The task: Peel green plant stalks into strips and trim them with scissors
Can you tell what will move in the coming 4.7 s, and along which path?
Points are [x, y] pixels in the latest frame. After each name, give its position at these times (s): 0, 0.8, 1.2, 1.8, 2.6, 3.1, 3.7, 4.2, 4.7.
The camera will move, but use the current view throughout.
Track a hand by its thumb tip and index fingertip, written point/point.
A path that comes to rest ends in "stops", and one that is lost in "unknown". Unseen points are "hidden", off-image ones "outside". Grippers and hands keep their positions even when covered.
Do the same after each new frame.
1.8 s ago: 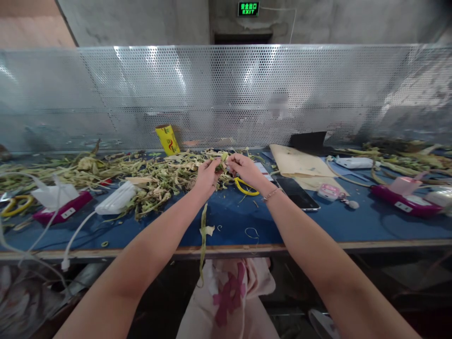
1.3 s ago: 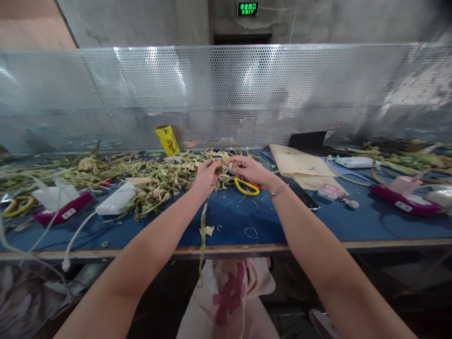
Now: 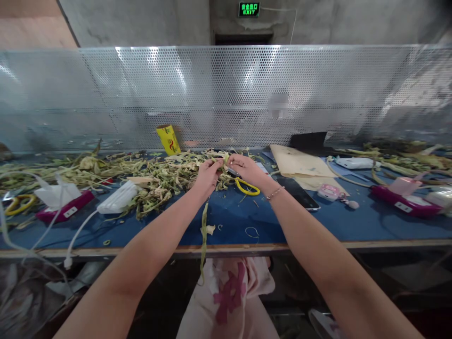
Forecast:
left hand: [225, 161]/[223, 162] [227, 163]/[226, 166] [227, 162]/[225, 166] [223, 159]/[224, 161] [227, 165]/[226, 166] [225, 166]/[228, 167] [220, 168]/[220, 170] [220, 169]/[219, 170] [215, 167]/[213, 166]

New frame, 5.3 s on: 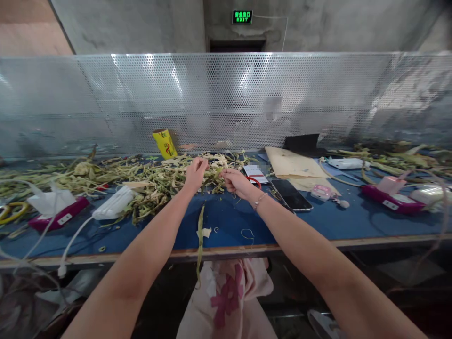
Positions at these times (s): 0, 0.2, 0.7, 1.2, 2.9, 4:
left hand: [207, 162]/[207, 167] [220, 172]/[215, 170] [214, 168]/[208, 169] [217, 171]/[210, 172] [218, 173]/[219, 174] [216, 176]/[217, 180]
right hand: [220, 174]/[223, 175] [223, 170]/[228, 173] [256, 161]/[251, 161] [251, 167]/[248, 166] [224, 174]/[226, 175] [225, 176]/[223, 177]

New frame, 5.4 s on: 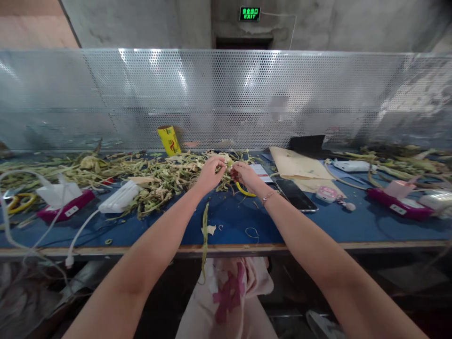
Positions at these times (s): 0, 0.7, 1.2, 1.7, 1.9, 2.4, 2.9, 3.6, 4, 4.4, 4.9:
short green plant stalk piece: [229, 166] [230, 167] [227, 167] [227, 167] [228, 167] [229, 166] [227, 168] [220, 163] [227, 167] stops
left hand: [225, 167]/[224, 170] [227, 169]/[228, 168] [223, 166]/[222, 168] [228, 170]/[228, 173] [228, 172]/[229, 173] [229, 170]/[228, 174] [225, 170]/[226, 174] [216, 164]/[215, 164] [224, 169]/[223, 168] [226, 169]/[219, 165] [223, 170]/[226, 168]
right hand: [232, 166]/[234, 170] [230, 167]/[233, 171] [230, 168]/[230, 170] [231, 168]/[228, 171] [232, 166]/[228, 170] [233, 165]/[231, 165] [231, 170]/[229, 171] [234, 163]/[242, 175] [230, 169]/[233, 172] [232, 167]/[233, 170] [229, 169]/[230, 171]

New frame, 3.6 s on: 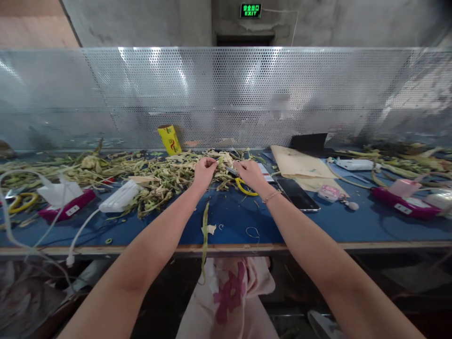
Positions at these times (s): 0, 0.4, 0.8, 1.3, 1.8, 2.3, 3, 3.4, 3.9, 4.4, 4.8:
short green plant stalk piece: [220, 162] [228, 166] [227, 166] [226, 164] [226, 166] [227, 165] stops
left hand: [217, 163]/[215, 163] [225, 168]/[223, 167] [227, 168]/[219, 164] [224, 169]/[227, 168] [224, 171]/[225, 170] [224, 170]/[225, 172] [227, 169]/[226, 172] [228, 169]/[226, 173] [226, 166]/[224, 169] [228, 168]/[226, 171] [226, 169]/[223, 175]
right hand: [234, 162]/[242, 175] [230, 168]/[234, 172] [232, 166]/[233, 169] [230, 168]/[230, 170] [230, 168]/[230, 170] [231, 168]/[230, 170] [232, 163]/[230, 164] [233, 162]/[234, 164] [234, 159]/[237, 163] [231, 161]/[234, 165] [231, 166]/[233, 166]

